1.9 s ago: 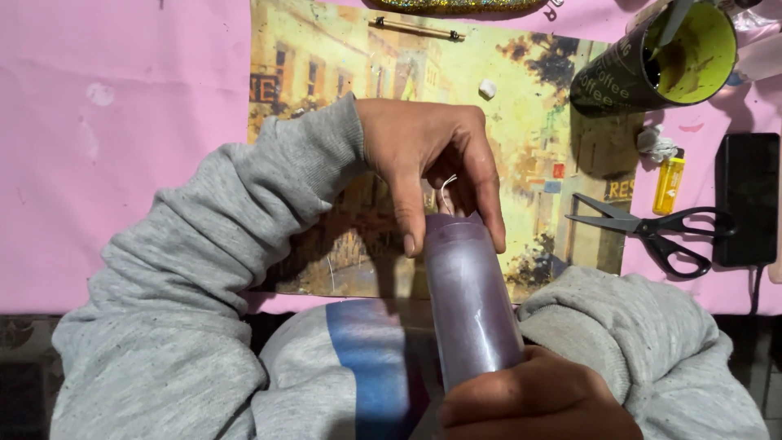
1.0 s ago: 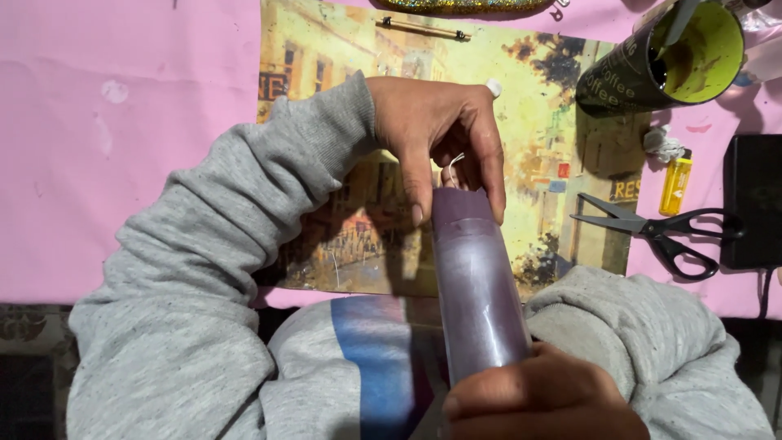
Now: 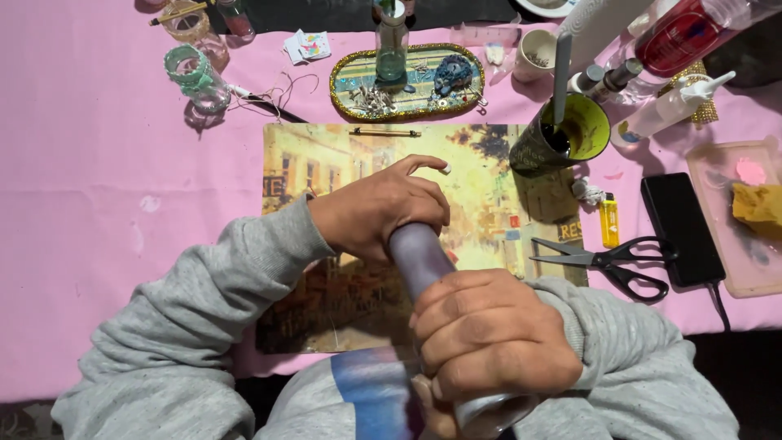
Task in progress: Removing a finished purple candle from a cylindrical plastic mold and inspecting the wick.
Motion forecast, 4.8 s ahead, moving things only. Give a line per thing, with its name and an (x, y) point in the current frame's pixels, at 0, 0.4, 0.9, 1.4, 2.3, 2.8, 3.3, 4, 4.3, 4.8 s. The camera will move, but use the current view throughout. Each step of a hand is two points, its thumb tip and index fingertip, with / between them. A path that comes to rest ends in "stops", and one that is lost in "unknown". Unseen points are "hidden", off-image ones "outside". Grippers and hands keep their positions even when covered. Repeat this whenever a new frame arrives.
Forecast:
purple candle: (424, 259) (400, 219) (348, 159) (360, 185) (387, 196) (395, 202) (424, 174) (416, 188) (398, 201) (337, 180)
translucent cylindrical plastic mold: (455, 312) (488, 311) (435, 217) (399, 197) (437, 201) stops
left hand: (412, 258)/(438, 233) (385, 224)/(408, 206) (378, 222)/(373, 209) (392, 228)/(383, 214) (407, 258)/(403, 222) (407, 255)/(410, 221) (403, 242)/(409, 202) (402, 250)/(410, 202) (390, 236)/(407, 208) (360, 209)/(365, 172)
right hand: (432, 392)/(444, 381) (469, 350)/(491, 343) (416, 231)/(432, 191) (391, 208)/(392, 170) (386, 245)/(364, 177) (381, 255)/(358, 192) (416, 208)/(397, 159) (418, 216)/(395, 146) (413, 220)/(384, 166) (393, 266)/(415, 180)

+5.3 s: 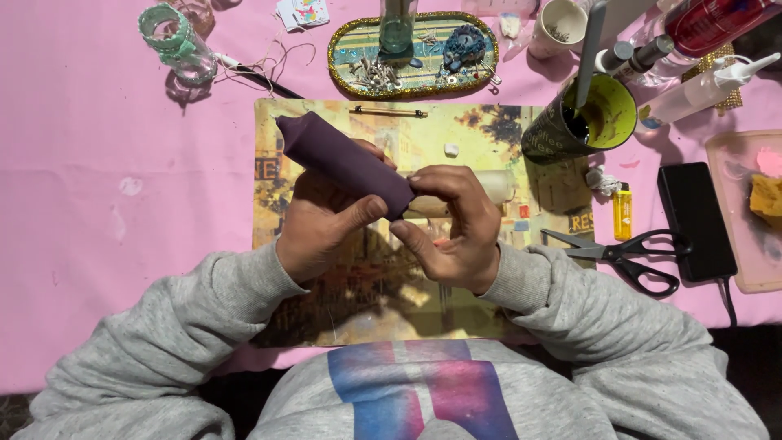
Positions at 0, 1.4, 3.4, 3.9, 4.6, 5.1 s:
purple candle: (347, 165) (342, 172) outside hidden hidden hidden
left hand: (382, 206)/(375, 157) (378, 216)/(363, 145) outside outside outside outside
right hand: (393, 229)/(419, 183) (422, 187)/(388, 187) (387, 245)/(365, 225) (390, 255)/(370, 241) (392, 262)/(370, 251) (393, 267)/(371, 256)

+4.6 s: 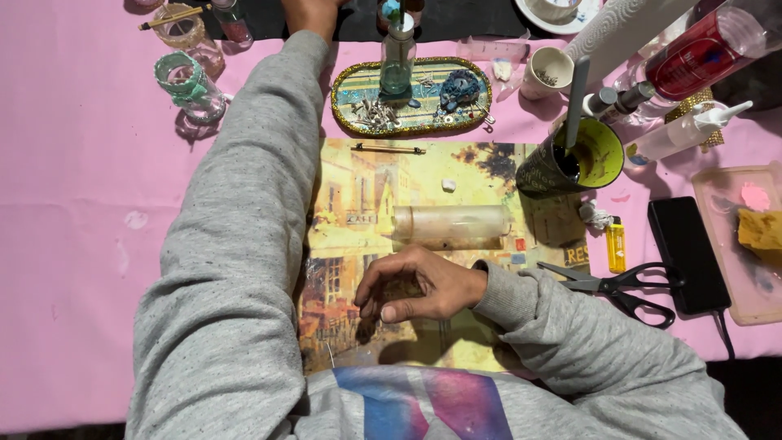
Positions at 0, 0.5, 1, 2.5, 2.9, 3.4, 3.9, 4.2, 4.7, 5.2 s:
purple candle: hidden hidden hidden (305, 3) (345, 184) (359, 211) stops
left hand: outside outside outside (345, 7)/(342, 1) (354, 184)/(370, 186) (369, 214)/(394, 214) (363, 217)/(389, 219) (363, 215)/(388, 218) (363, 215)/(391, 216) (370, 222)/(394, 223)
right hand: (383, 318)/(363, 306) (384, 323)/(364, 310) (385, 326)/(364, 313) (384, 290)/(369, 276) (391, 263)/(420, 202) (394, 263)/(407, 247) (415, 248)/(431, 231) (402, 265)/(420, 244) (409, 254)/(417, 243) (416, 243)/(426, 232)

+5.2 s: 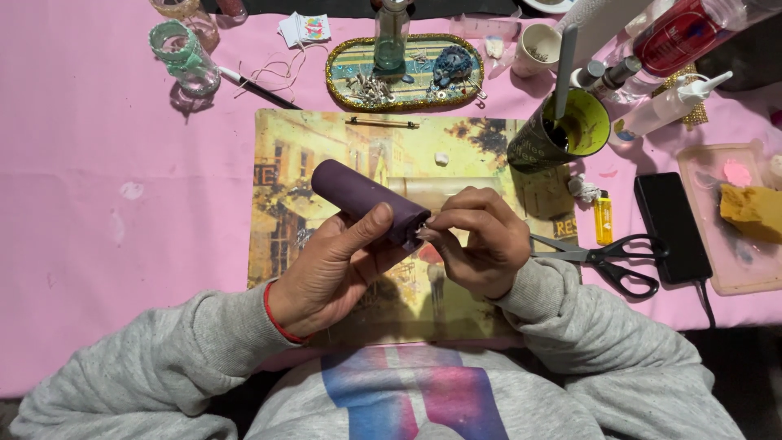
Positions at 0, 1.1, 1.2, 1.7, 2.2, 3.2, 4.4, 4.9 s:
purple candle: (369, 202) (366, 199) (366, 197) (363, 196) (367, 200) (362, 207) (372, 206) (394, 229)
left hand: (378, 209)/(401, 210) (377, 206)/(398, 204) (376, 206)/(397, 205) (375, 206)/(398, 203) (375, 206)/(398, 206) (398, 238)/(391, 197) (413, 247)/(412, 217) (390, 259)/(387, 200)
right hand: (423, 231)/(435, 219) (429, 229)/(434, 221) (429, 229)/(437, 221) (420, 241)/(419, 220) (427, 233)/(425, 224) (403, 251)/(425, 193) (416, 235)/(426, 207) (419, 242)/(428, 191)

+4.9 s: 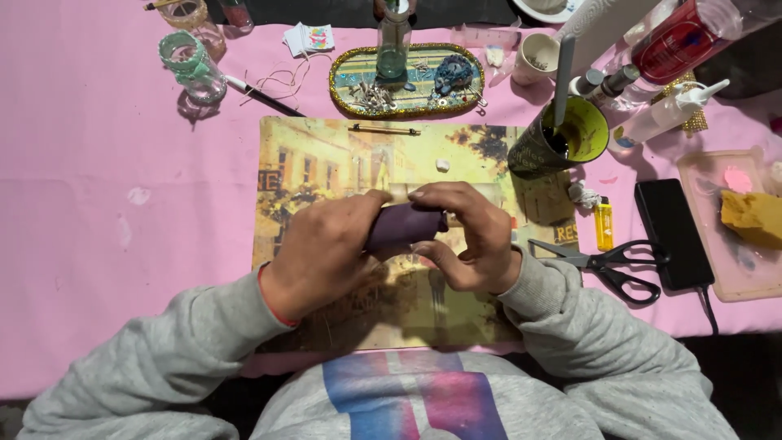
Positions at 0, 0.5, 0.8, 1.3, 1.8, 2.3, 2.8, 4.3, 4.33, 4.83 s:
purple candle: (393, 229) (402, 244) (401, 244) (396, 247) (401, 249) (398, 251) (395, 243) (387, 219) (388, 219) (379, 228)
left hand: (389, 257)/(386, 199) (423, 282)/(425, 262) (424, 279)/(432, 261) (423, 284)/(438, 261) (424, 292)/(442, 263) (420, 290)/(429, 261) (416, 282)/(416, 251) (367, 174)/(410, 197) (366, 173)/(410, 197) (378, 175)/(410, 220)
right hand: (418, 241)/(427, 191) (413, 260)/(397, 200) (437, 223)/(399, 199) (433, 225)/(423, 212) (436, 214)/(431, 211) (430, 236)/(418, 226) (428, 229)/(426, 220) (393, 323)/(376, 226) (394, 336)/(370, 238) (461, 262)/(441, 242)

